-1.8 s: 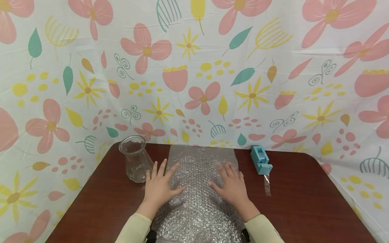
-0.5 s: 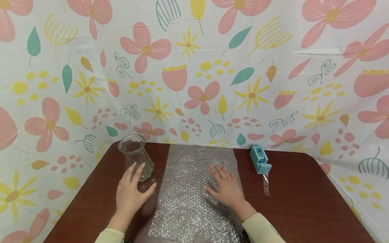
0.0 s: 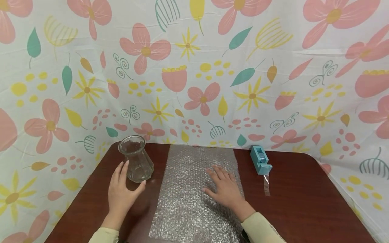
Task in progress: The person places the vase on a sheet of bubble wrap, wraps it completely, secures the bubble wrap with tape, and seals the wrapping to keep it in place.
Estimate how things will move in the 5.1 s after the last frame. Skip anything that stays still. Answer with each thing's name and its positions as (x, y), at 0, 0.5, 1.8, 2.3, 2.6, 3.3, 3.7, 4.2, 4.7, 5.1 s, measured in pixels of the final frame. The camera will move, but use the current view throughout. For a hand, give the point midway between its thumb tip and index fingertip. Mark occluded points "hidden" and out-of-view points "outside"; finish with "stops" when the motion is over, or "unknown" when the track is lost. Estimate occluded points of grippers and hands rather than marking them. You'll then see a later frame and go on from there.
clear glass vase: (137, 160) (137, 160) (137, 159) (137, 159) (137, 159) (136, 159) (137, 159) (135, 158) (138, 160) (147, 162)
left hand: (143, 171) (137, 167) (139, 162) (141, 162) (142, 162) (142, 163) (142, 163) (140, 162) (142, 164) (148, 167)

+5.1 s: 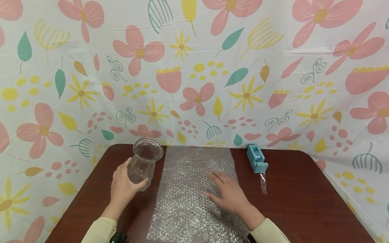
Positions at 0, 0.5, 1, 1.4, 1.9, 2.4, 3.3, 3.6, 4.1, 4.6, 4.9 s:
clear glass vase: (143, 164) (158, 170) (172, 175) (179, 178) (184, 179) (189, 183) (192, 188) (193, 189) (193, 192) (195, 201) (195, 205)
left hand: (145, 169) (156, 176) (167, 180) (176, 181) (184, 183) (191, 185) (196, 188) (197, 189) (197, 195) (199, 205) (198, 210)
right hand: (213, 184) (212, 183) (208, 182) (202, 182) (197, 183) (196, 184) (202, 187) (203, 188) (208, 191) (208, 200) (209, 206)

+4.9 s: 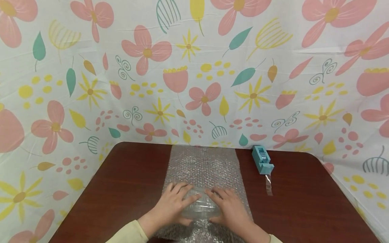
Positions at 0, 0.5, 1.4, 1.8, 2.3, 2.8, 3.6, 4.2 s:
clear glass vase: (199, 204) (199, 211) (201, 213) (199, 210) (199, 208) (200, 207) (201, 210) (201, 210)
left hand: (203, 209) (204, 215) (207, 217) (212, 230) (213, 229) (206, 216) (202, 218) (203, 215)
right hand: (213, 205) (214, 213) (214, 212) (214, 212) (213, 210) stops

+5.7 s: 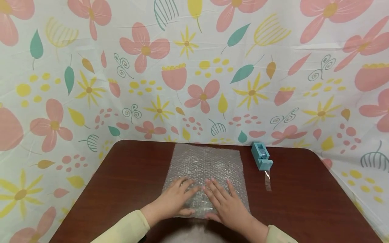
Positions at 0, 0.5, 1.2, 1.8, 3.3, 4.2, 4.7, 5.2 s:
left hand: (204, 200) (204, 201) (210, 210) (208, 208) (208, 203) (207, 200) (207, 188) (209, 197)
right hand: (208, 200) (210, 201) (211, 196) (210, 195) (221, 219) (216, 195) (217, 188) (218, 186)

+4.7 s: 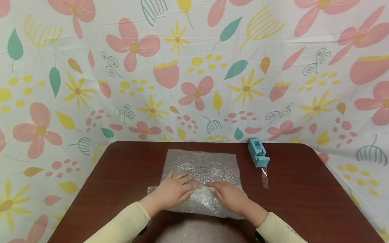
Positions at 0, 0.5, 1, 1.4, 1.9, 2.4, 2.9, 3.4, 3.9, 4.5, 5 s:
sheet of bubble wrap: (201, 187) (201, 187) (201, 187) (201, 191) (200, 195) stops
left hand: (203, 188) (205, 197) (201, 199) (201, 202) (204, 204) (206, 193) (205, 193) stops
right hand: (214, 188) (214, 185) (214, 185) (214, 189) (215, 188) (214, 188) (214, 187) (213, 185) (220, 185) (213, 201) (211, 204)

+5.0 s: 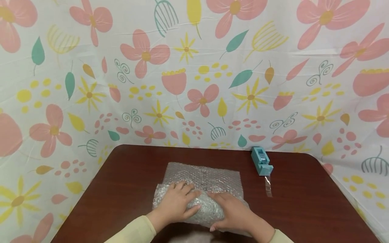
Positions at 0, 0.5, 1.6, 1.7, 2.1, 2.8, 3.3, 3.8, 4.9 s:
clear glass vase: (202, 208) (202, 204) (203, 201) (203, 200) (202, 200) (202, 201) (202, 201) (203, 199) (204, 198)
left hand: (207, 199) (208, 194) (210, 187) (210, 187) (210, 183) (203, 207) (202, 205) (202, 200) (202, 198)
right hand: (214, 210) (214, 203) (215, 196) (215, 197) (215, 197) (216, 196) (216, 195) (215, 195) (215, 190)

